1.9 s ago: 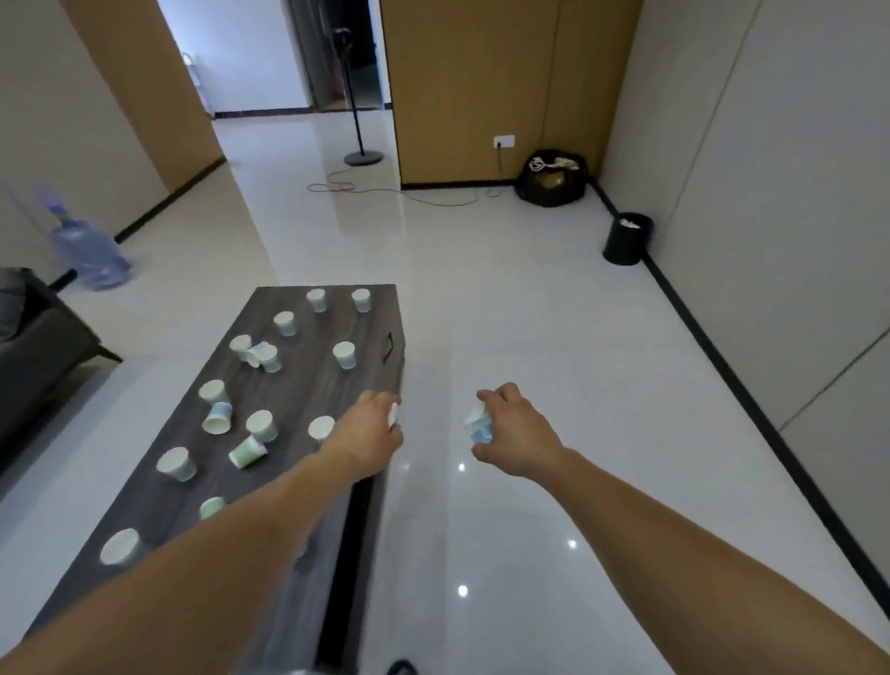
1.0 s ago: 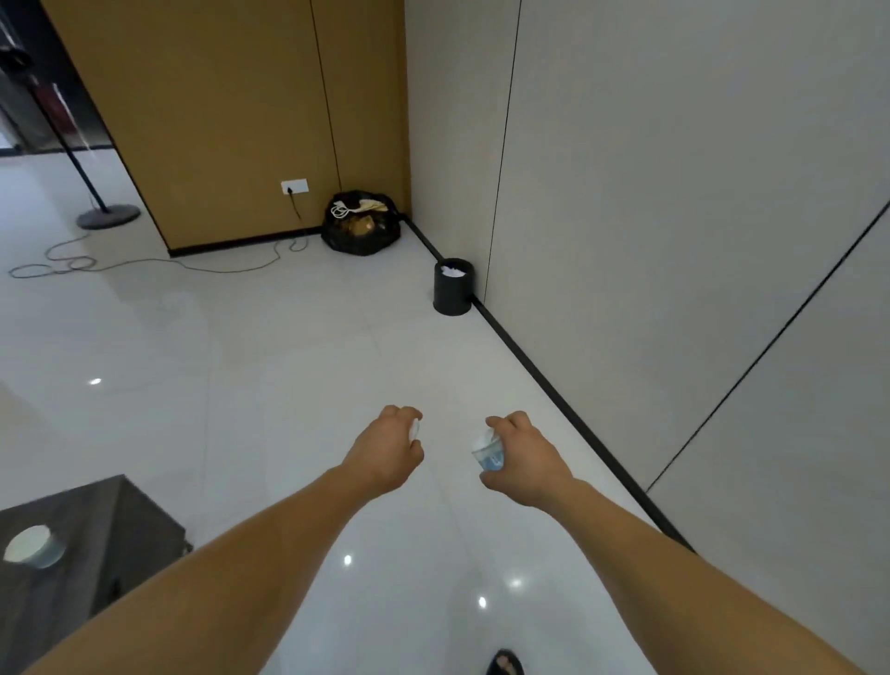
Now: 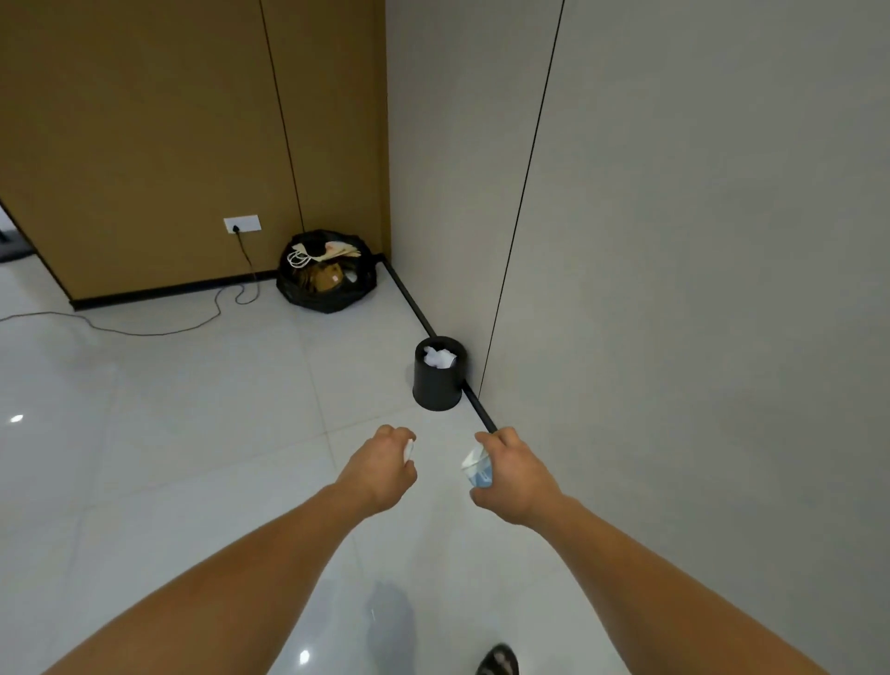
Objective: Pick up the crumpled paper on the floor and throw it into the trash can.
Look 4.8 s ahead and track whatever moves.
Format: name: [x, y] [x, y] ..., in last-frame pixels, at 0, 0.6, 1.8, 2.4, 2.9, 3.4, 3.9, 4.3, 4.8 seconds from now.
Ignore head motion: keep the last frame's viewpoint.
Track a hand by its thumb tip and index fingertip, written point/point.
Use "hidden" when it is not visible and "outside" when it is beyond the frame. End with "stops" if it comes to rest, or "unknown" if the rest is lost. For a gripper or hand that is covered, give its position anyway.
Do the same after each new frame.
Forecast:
crumpled white paper cup: [409, 450] [435, 302] [436, 345] hidden hidden hidden hidden hidden hidden
crumpled blue and white paper cup: [477, 468] [477, 309] [446, 354] [433, 308] hidden hidden hidden hidden hidden
left hand: [409, 456]/[411, 433] [438, 303]/[435, 297] [442, 354]/[436, 344] [415, 312]/[404, 304] [375, 296]/[355, 292] [334, 370]/[297, 382] outside outside unknown
right hand: [472, 490]/[478, 432] [475, 317]/[476, 292] [446, 360]/[451, 349] [431, 317]/[437, 306] [392, 286]/[384, 272] [353, 349]/[318, 335] outside outside unknown

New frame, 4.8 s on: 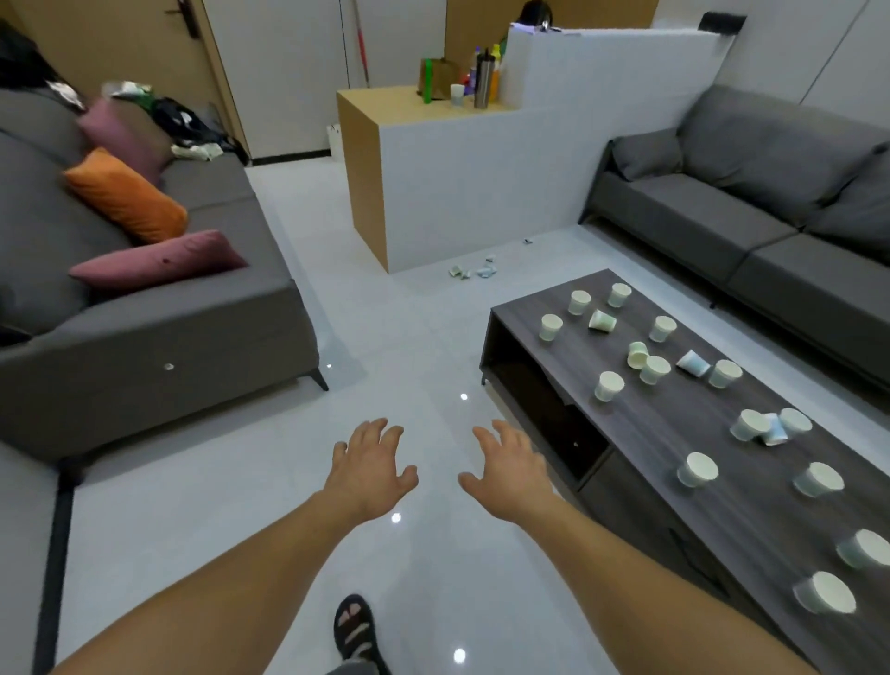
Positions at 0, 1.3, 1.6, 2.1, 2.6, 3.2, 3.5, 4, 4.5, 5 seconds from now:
small crumpled blue and white paper cup: [466, 276] [466, 276] [466, 276] [466, 276] [466, 276] [466, 276] [463, 279] [458, 263] [437, 271] [478, 221]
crushed green and white paper cup: [455, 271] [455, 271] [455, 271] [455, 271] [455, 271] [455, 271] [455, 271] [455, 271] [452, 278] [491, 234]
left hand: [414, 463]/[397, 423] [429, 202]/[421, 193] [438, 176]/[434, 170] [452, 154]/[446, 150] [454, 171]/[451, 171] [456, 259]/[453, 259] [456, 269]/[452, 269] [461, 263]/[459, 264] [439, 271]/[435, 272] [480, 221]/[478, 221]
right hand: [461, 468]/[480, 421] [458, 213]/[467, 203] [463, 190]/[473, 183] [474, 169]/[481, 165] [469, 184]/[479, 185] [464, 269]/[471, 264] [462, 281]/[465, 277] [457, 267]/[462, 262] [455, 281]/[451, 273] [490, 236]/[492, 229]

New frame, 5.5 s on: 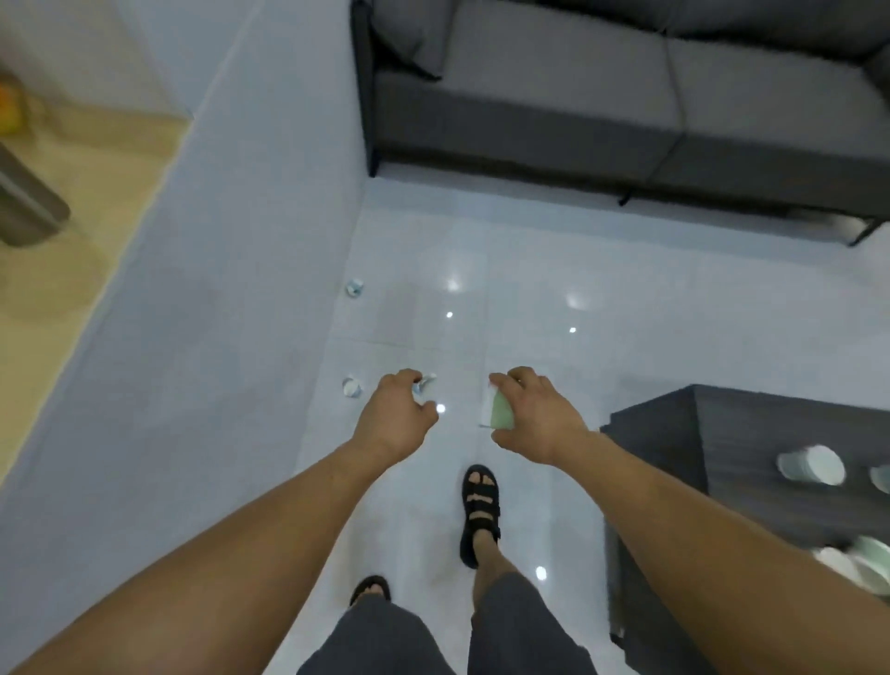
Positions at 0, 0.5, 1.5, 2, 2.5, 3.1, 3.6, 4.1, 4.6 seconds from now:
small crumpled blue and white paper cup: [423, 383] [771, 561] outside hidden hidden hidden hidden hidden hidden
crushed green and white paper cup: [498, 408] outside hidden hidden hidden hidden hidden hidden hidden
left hand: [432, 403]/[420, 379] [777, 602]/[764, 529] outside unknown
right hand: [493, 433]/[493, 373] outside unknown

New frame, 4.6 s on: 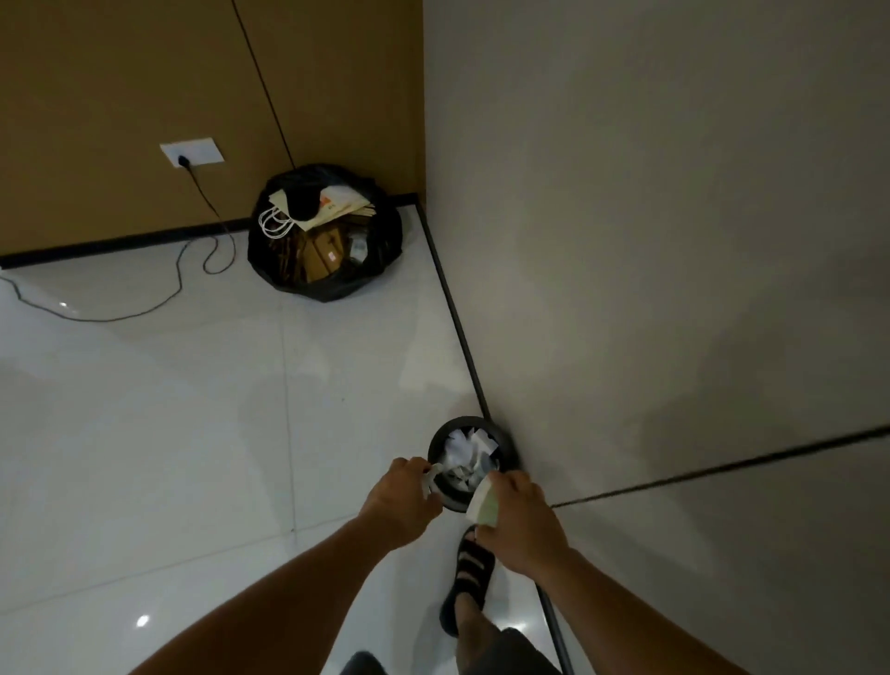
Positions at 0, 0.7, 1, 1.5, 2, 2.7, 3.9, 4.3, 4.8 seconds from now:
crushed green and white paper cup: [484, 502] [477, 466] [474, 457] hidden hidden hidden hidden hidden hidden
left hand: [441, 492]/[428, 468] [471, 464]/[464, 434] [449, 455]/[439, 428] [345, 423]/[320, 390] outside unknown
right hand: [475, 524]/[490, 465] [467, 478]/[485, 451] [466, 481]/[484, 451] [381, 438]/[386, 386] outside/[125, 626] unknown

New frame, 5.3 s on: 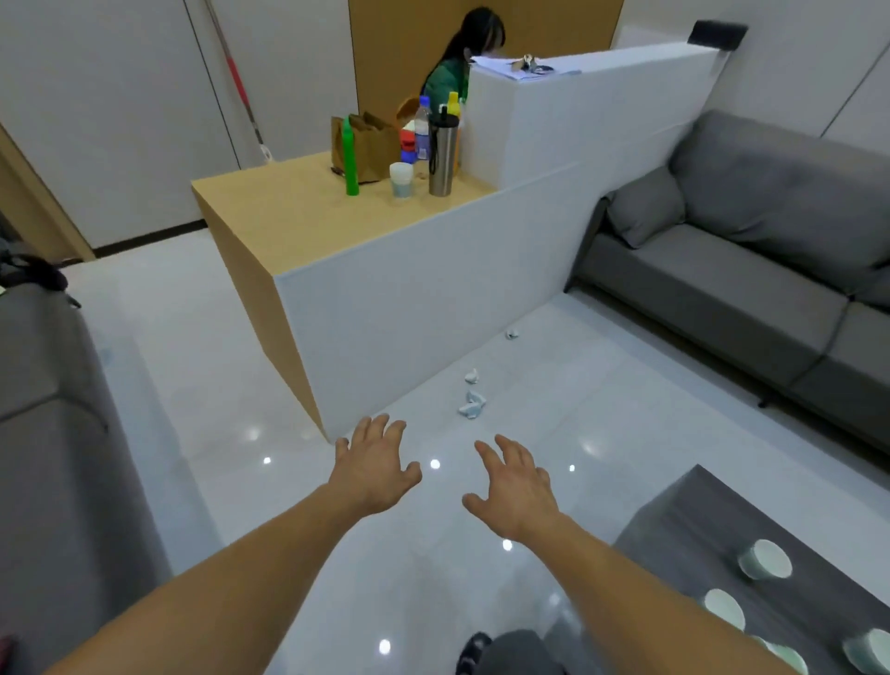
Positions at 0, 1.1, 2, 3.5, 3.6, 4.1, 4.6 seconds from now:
flattened blue and white paper cup: [470, 409] [470, 409] [470, 412] [538, 293] [549, 283] [599, 272] [732, 427]
flattened blue and white paper cup: [476, 398] [476, 398] [476, 398] [558, 314] [574, 304] [609, 307] [685, 529]
left hand: [418, 459]/[398, 417] [469, 319]/[463, 314] [470, 404]/[463, 400] [535, 292]/[534, 295] [546, 282]/[545, 285] [595, 270]/[592, 274] [716, 424]/[714, 429]
right hand: [465, 490]/[482, 436] [482, 340]/[494, 332] [472, 418]/[476, 406] [549, 316]/[557, 305] [564, 304]/[575, 294] [594, 300]/[625, 296] [662, 501]/[730, 526]

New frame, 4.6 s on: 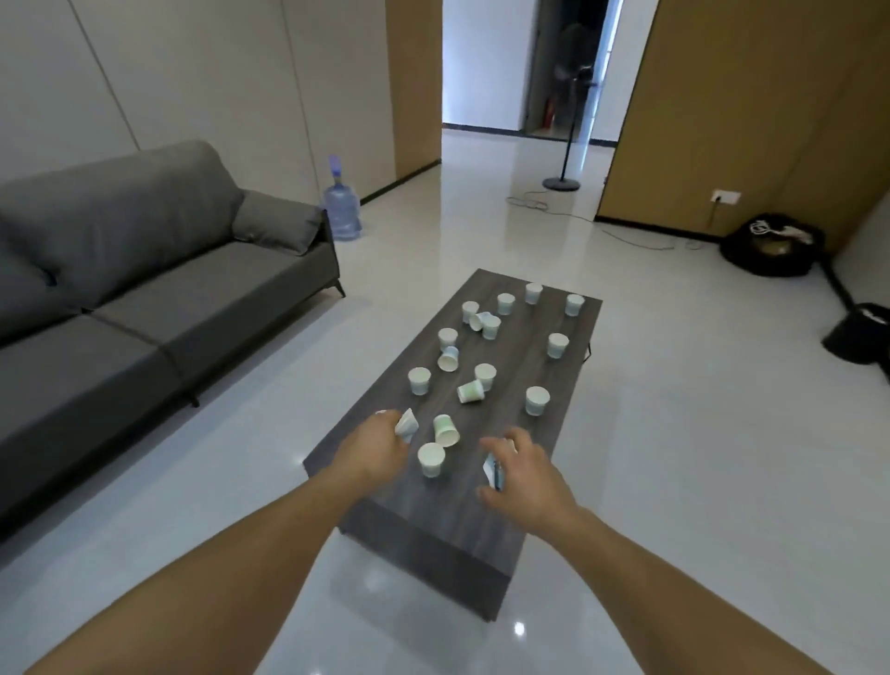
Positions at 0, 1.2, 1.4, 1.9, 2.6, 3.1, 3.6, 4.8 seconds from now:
flattened blue and white paper cup: [406, 425] [850, 297] outside outside outside outside outside [889, 304]
flattened blue and white paper cup: [494, 470] outside outside outside outside outside outside outside
left hand: [398, 437]/[403, 439] [828, 307]/[826, 308] [869, 287]/[868, 288] outside outside outside outside [885, 305]/[872, 299]
right hand: [478, 488]/[481, 439] [883, 348]/outside outside outside outside outside outside outside

